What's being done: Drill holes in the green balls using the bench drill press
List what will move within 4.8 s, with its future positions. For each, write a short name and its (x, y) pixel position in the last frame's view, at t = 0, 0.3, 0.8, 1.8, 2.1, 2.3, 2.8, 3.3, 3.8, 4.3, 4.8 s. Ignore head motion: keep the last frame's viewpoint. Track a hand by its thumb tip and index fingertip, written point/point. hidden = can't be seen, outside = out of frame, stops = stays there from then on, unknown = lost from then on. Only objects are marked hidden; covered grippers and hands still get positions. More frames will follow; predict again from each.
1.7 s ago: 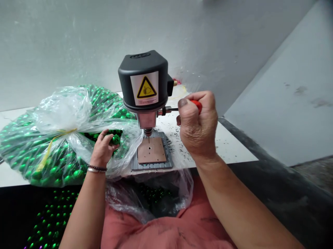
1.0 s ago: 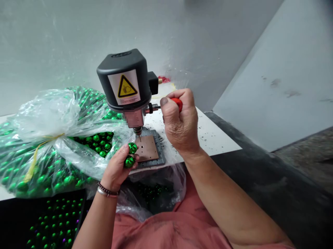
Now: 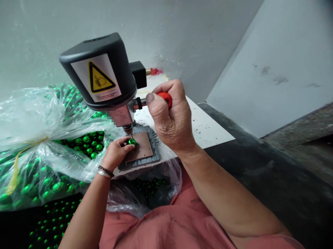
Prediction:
drill press lever with red knob: (162, 100) (162, 101) (161, 114) (160, 123) (158, 91) (159, 92) (160, 97) (161, 97) (159, 88) (157, 71) (162, 108)
shiny green ball: (132, 142) (134, 143) (135, 142) (135, 143) (134, 153) (150, 206) hidden hidden hidden hidden hidden
shiny green ball: hidden hidden hidden hidden (126, 154) (126, 151) (126, 145) (132, 142) (130, 143) (133, 143) (135, 143)
left hand: (134, 145)/(132, 138) (136, 145)/(134, 137) (138, 146)/(135, 138) (138, 147)/(137, 142) (138, 157)/(137, 147) (131, 150)/(130, 146) (130, 148)/(128, 139) (133, 144)/(134, 140) (131, 146)/(130, 140) (134, 145)/(133, 138) (136, 145)/(135, 138)
right hand: (149, 93)/(153, 99) (149, 94)/(153, 99) (150, 111)/(155, 113) (154, 123)/(155, 120) (144, 79)/(152, 91) (144, 82)/(151, 92) (147, 89)/(153, 95) (148, 90)/(153, 97) (148, 77)/(155, 90) (134, 58)/(156, 72) (151, 104)/(156, 109)

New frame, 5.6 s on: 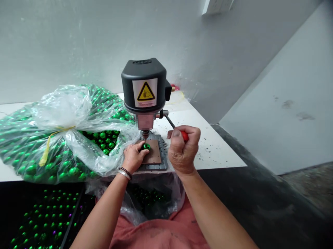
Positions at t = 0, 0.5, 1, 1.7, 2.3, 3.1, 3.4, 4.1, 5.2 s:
drill press lever with red knob: (180, 133) (185, 103) (187, 106) (187, 109) (186, 110) (188, 111) (188, 112) (182, 131) (187, 102)
shiny green ball: hidden hidden hidden hidden (144, 157) (145, 147) (146, 146) (146, 147) (146, 160)
shiny green ball: hidden hidden hidden hidden hidden (145, 146) hidden hidden (136, 157)
left hand: (147, 150)/(145, 142) (145, 150)/(146, 146) (114, 141)/(114, 137) (115, 143)/(114, 140) (143, 159)/(142, 149) (146, 149)/(145, 143) (148, 150)/(146, 142) (148, 150)/(146, 143) (147, 162)/(146, 154)
right hand: (173, 133)/(175, 131) (179, 97)/(179, 105) (178, 99)/(179, 106) (179, 102)/(180, 107) (180, 103)/(180, 108) (181, 104)/(180, 108) (180, 104)/(181, 109) (174, 128)/(177, 129) (179, 90)/(181, 101)

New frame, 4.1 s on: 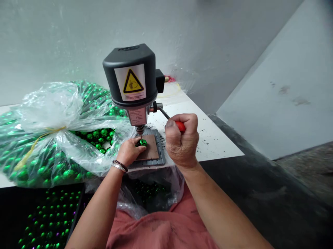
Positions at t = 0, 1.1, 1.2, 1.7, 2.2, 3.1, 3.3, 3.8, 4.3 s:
drill press lever with red knob: (176, 125) (180, 92) (180, 92) (180, 99) (181, 101) (177, 123) (176, 126) (179, 94) (179, 93)
shiny green ball: (143, 143) (143, 157) (145, 165) hidden hidden hidden hidden hidden hidden
shiny green ball: hidden (129, 156) (127, 154) (133, 145) (142, 144) (142, 143) (141, 143) (138, 144) (141, 215)
left hand: (144, 146)/(143, 139) (143, 159)/(142, 151) (140, 160)/(139, 149) (138, 149)/(136, 140) (144, 148)/(141, 140) (146, 148)/(142, 139) (145, 148)/(142, 139) (146, 149)/(141, 142) (113, 135)/(112, 132)
right hand: (168, 123)/(170, 123) (170, 79)/(174, 92) (170, 81)/(173, 95) (170, 89)/(173, 98) (172, 90)/(175, 100) (169, 120)/(172, 121) (168, 124)/(171, 123) (168, 90)/(172, 100) (169, 82)/(171, 93)

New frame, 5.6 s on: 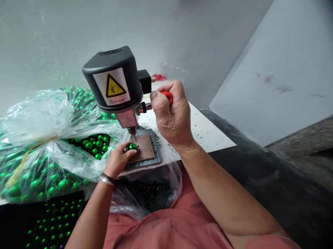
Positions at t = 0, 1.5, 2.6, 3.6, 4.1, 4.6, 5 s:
drill press lever with red knob: (164, 99) (165, 119) (165, 100) (164, 121) (164, 127) (165, 111) (163, 102)
shiny green ball: (133, 147) (136, 144) (135, 143) (138, 144) (138, 145) (137, 145) (144, 167)
right hand: (153, 91)/(157, 99) (156, 114)/(159, 118) (153, 93)/(160, 101) (158, 119)/(159, 122) (157, 125)/(159, 123) (156, 109)/(158, 113) (154, 95)/(157, 101)

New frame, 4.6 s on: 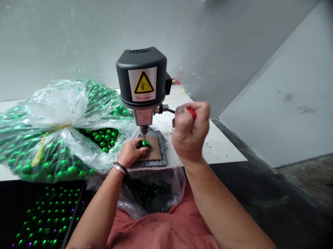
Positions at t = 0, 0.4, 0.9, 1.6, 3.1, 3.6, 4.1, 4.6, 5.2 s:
drill press lever with red knob: (187, 114) (188, 104) (188, 106) (189, 107) (191, 87) (187, 114) (183, 127) (178, 133) (189, 98)
shiny green ball: (145, 144) (150, 167) hidden hidden hidden hidden hidden hidden hidden
shiny green ball: hidden hidden hidden (143, 144) (146, 144) (146, 144) (146, 144) (146, 143) (142, 165)
right hand: (178, 111)/(178, 115) (180, 96)/(181, 103) (180, 99)/(181, 104) (181, 97)/(182, 103) (181, 72)/(186, 89) (176, 108)/(183, 114) (175, 123)/(177, 125) (173, 132)/(175, 131) (178, 87)/(180, 97)

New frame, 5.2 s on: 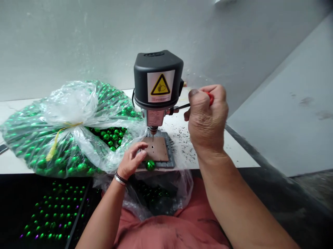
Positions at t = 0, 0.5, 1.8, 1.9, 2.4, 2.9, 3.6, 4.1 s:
drill press lever with red knob: (204, 100) (203, 103) (203, 107) (202, 107) (205, 107) (207, 93) (199, 121) (200, 120)
shiny green ball: hidden hidden (140, 152) (136, 151) (142, 145) hidden hidden hidden
left hand: (145, 151)/(147, 146) (122, 144)/(123, 137) (150, 153)/(145, 146) (146, 150)/(143, 142) (150, 147)/(148, 142) (154, 149)/(151, 141) stops
right hand: (194, 89)/(195, 98) (193, 93)/(194, 101) (195, 99)/(195, 104) (195, 99)/(195, 104) (197, 98)/(195, 104) (199, 81)/(198, 95) (192, 116)/(194, 120) (192, 114)/(193, 119)

